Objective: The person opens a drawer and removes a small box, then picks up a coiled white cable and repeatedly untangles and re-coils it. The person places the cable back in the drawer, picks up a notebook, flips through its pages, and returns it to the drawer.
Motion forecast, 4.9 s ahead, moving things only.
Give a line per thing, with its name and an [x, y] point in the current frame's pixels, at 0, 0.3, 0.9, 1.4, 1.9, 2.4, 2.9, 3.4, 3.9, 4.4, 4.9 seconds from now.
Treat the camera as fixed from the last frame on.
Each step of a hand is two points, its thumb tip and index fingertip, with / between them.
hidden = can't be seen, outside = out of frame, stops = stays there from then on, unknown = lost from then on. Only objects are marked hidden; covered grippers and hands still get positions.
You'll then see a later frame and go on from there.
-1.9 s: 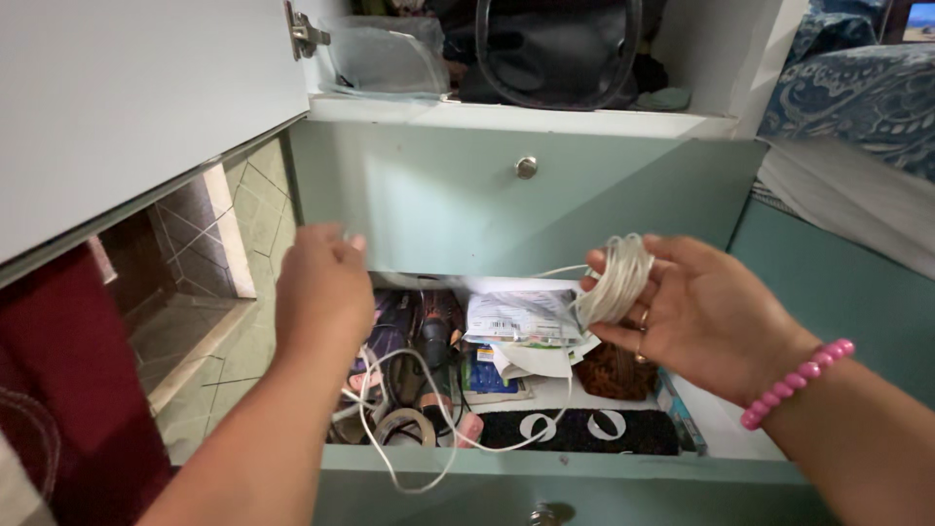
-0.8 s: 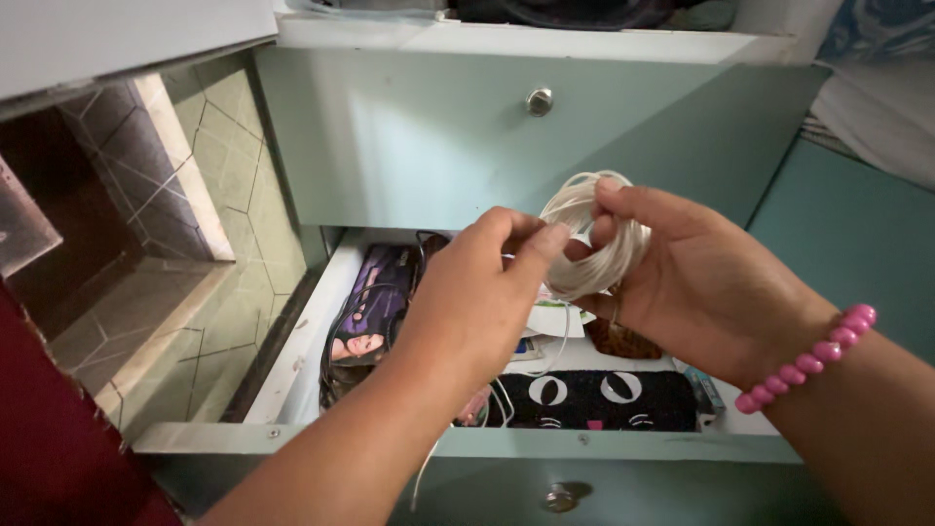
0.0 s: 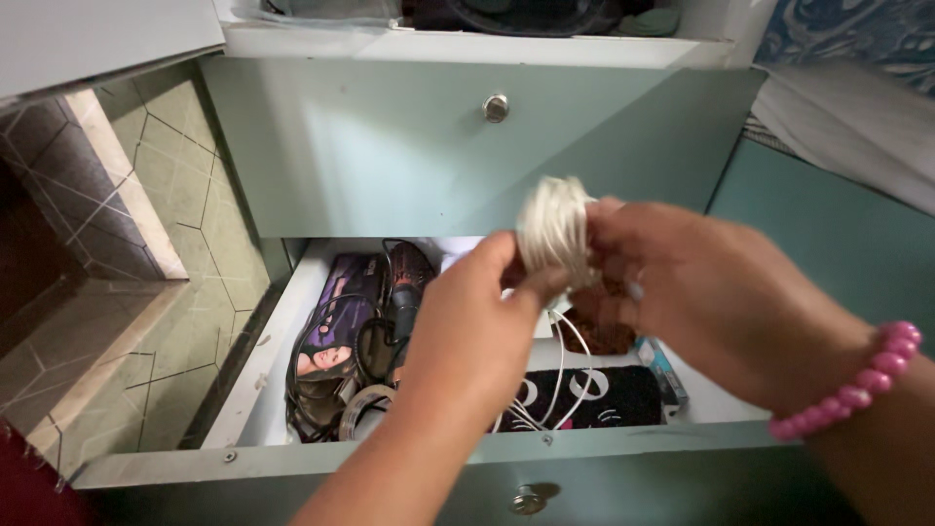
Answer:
coiled white cable: [555, 237] [532, 224] [594, 225] [611, 226] [619, 245] [650, 249] [652, 255] [678, 249] [640, 246] [640, 248] [647, 214]
left hand: [561, 269]/[540, 264] [543, 223]/[545, 247] [522, 187]/[536, 209] [561, 218]/[523, 211] [489, 211]/[494, 249] [467, 184]/[483, 218] [425, 157]/[449, 190] [332, 150]/[356, 185] [538, 197]/[498, 200] [586, 271]/[550, 274] [600, 331]/[591, 331]
right hand: [615, 237]/[570, 235] [577, 257]/[571, 252] [656, 201]/[599, 212] [673, 195]/[605, 210] [628, 225]/[599, 239] [668, 212]/[629, 220] [668, 209]/[628, 230] [714, 201]/[699, 230] [672, 208]/[646, 235] [681, 190]/[671, 227] [629, 224]/[598, 235]

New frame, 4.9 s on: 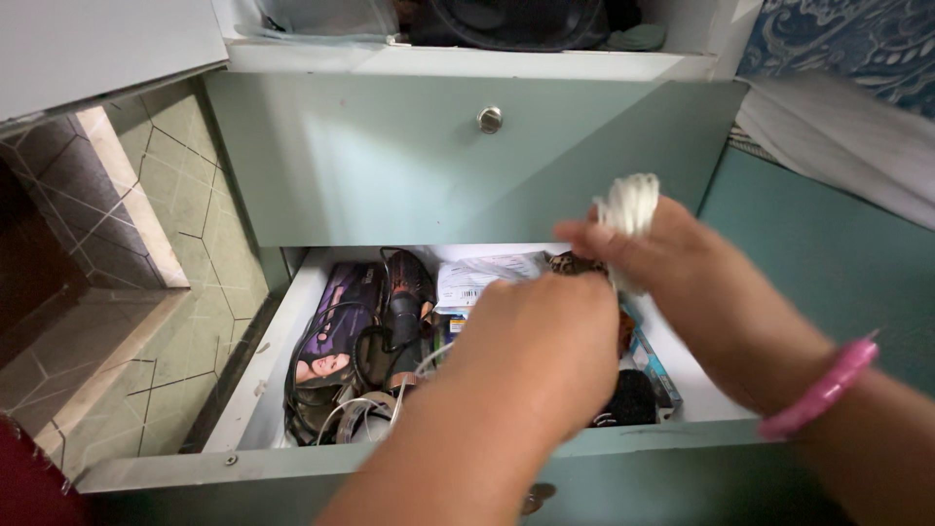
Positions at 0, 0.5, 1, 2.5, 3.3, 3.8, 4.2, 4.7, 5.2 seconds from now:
coiled white cable: [628, 216] [580, 291] [627, 221] [618, 230] [543, 224] [553, 247] [611, 174] [613, 179] [624, 202]
left hand: [587, 330]/[579, 330] [526, 214]/[511, 239] [578, 328]/[569, 319] [563, 213]/[523, 209] [514, 220]/[529, 239] [534, 216]/[534, 229] [621, 242]/[644, 146] [617, 278]/[695, 178] [614, 241]/[623, 154]
right hand: [612, 227]/[584, 238] [591, 223]/[568, 270] [609, 194]/[581, 185] [688, 182]/[592, 193] [663, 165]/[606, 192] [610, 195]/[600, 193] [609, 239]/[555, 227] [613, 238]/[584, 241] [629, 201]/[547, 222]

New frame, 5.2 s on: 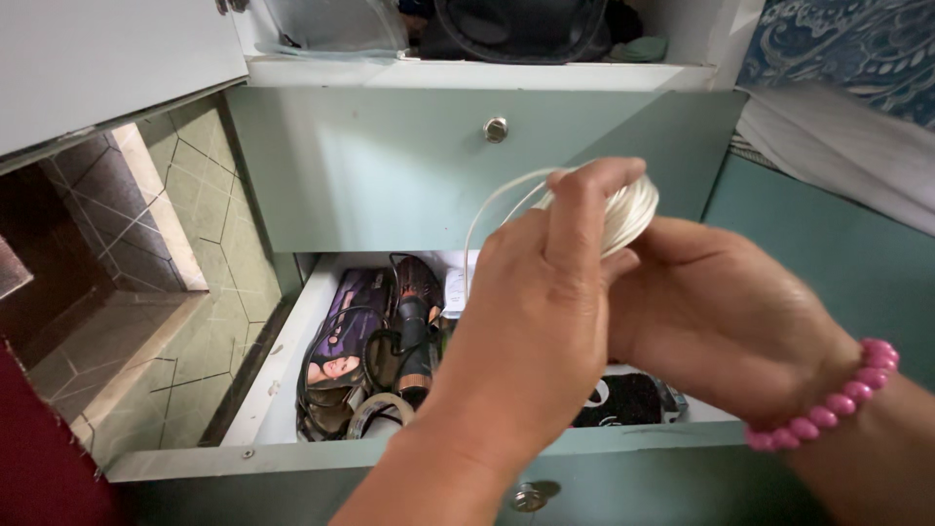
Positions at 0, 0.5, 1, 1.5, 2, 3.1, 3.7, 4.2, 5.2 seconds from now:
coiled white cable: [619, 210] [599, 207] [537, 248] [552, 246] [613, 216] [627, 237] [611, 259] [577, 272] [629, 224]
left hand: [611, 247]/[617, 167] [628, 216]/[570, 140] [507, 181]/[539, 192] [525, 179]/[537, 217] [504, 216]/[514, 244] [438, 215]/[412, 211] [546, 241]/[522, 227] [513, 158]/[498, 193] [523, 228]/[506, 206]
right hand: [625, 210]/[548, 229] [617, 213]/[547, 230] [608, 203]/[564, 246] [558, 263]/[538, 266] [676, 132]/[637, 187] [647, 170]/[609, 211] [642, 198]/[621, 239] [618, 200]/[584, 258] [643, 172]/[603, 181]

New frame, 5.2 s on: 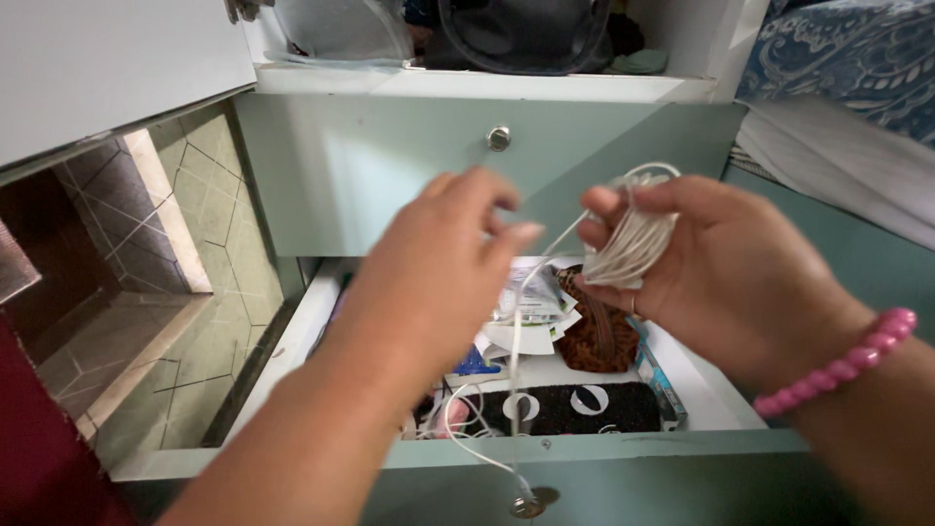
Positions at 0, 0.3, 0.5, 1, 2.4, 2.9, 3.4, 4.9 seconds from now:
coiled white cable: [631, 234] [621, 221] [643, 225] [680, 232] [620, 276] [643, 241] [621, 253] [620, 234]
left hand: [528, 235]/[512, 214] [525, 242]/[518, 245] [442, 201]/[437, 213] [271, 224]/[267, 227] [558, 207]/[557, 210] [527, 219]/[541, 250] [485, 195]/[473, 184] [624, 378]/[599, 384]
right hand: [646, 184]/[607, 191] [683, 141]/[587, 160] [711, 158]/[623, 175] [711, 178]/[666, 202] [647, 171]/[584, 269] [688, 131]/[622, 199] [660, 157]/[596, 209] [622, 204]/[580, 222]

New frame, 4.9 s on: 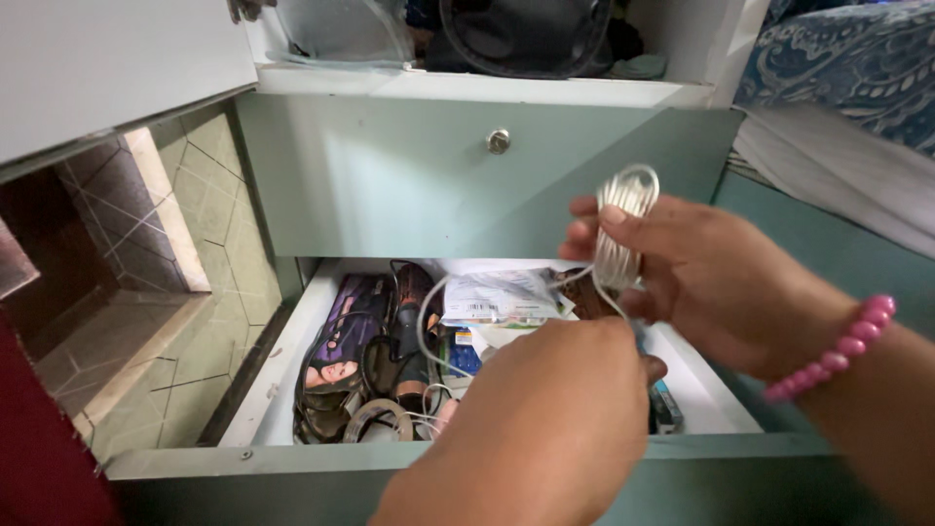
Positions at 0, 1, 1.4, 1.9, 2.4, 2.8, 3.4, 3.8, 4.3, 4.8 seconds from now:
coiled white cable: [621, 234] [601, 287] [600, 231] [673, 157] [630, 189] [617, 236] [601, 233] [594, 299] [614, 215] [754, 146]
left hand: [624, 376]/[599, 382] [579, 273]/[538, 294] [503, 211]/[491, 246] [499, 306]/[480, 285] [632, 317]/[603, 327] [546, 332]/[526, 351] [577, 340]/[559, 357] [562, 277]/[536, 289] [458, 252]/[452, 293] [297, 312]/[270, 334]
right hand: [623, 205]/[581, 223] [605, 259]/[581, 303] [663, 128]/[571, 194] [761, 101]/[686, 104] [691, 126]/[614, 142] [661, 161]/[590, 204] [631, 163]/[562, 206] [591, 260]/[588, 322] [678, 125]/[572, 187] [856, 98]/[755, 111]

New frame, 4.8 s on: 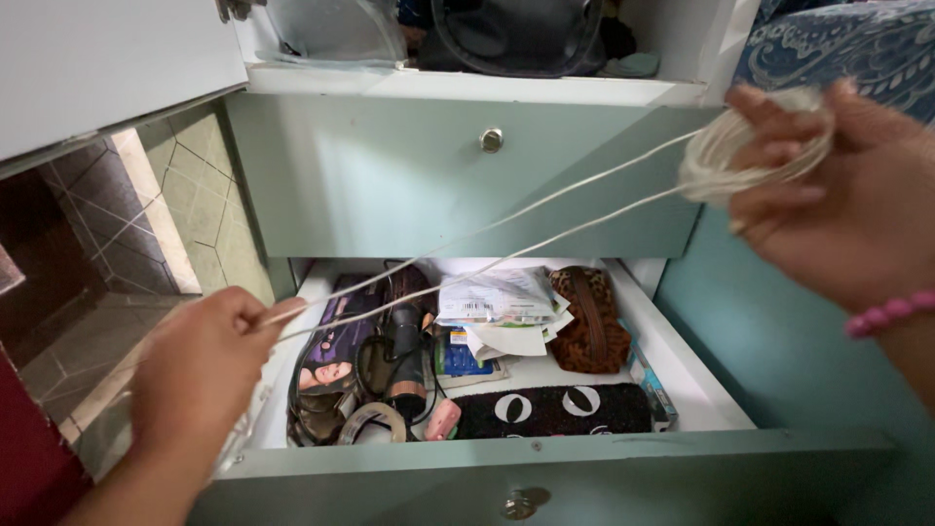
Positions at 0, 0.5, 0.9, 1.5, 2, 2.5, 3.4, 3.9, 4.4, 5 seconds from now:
coiled white cable: [752, 146] [768, 170] [821, 212] [670, 259] [655, 249] [606, 264] [623, 302] [586, 342] [574, 311] [591, 235]
left hand: [293, 319]/[267, 341] [250, 264]/[289, 331] [269, 357]/[234, 400] [343, 401]/[286, 352] [653, 397]/[625, 415] [561, 344]/[524, 305] [579, 305]/[551, 313] [552, 211]/[519, 232] [492, 277]/[471, 324] [589, 370]/[530, 284]
right hand: [854, 96]/[752, 110] [846, 134]/[765, 142] [845, 167]/[778, 182] [717, 201]/[651, 222] [686, 188]/[632, 207] [647, 187]/[577, 208] [617, 256]/[596, 301] [571, 288]/[551, 337] [616, 209]/[580, 284] [648, 144]/[586, 179]

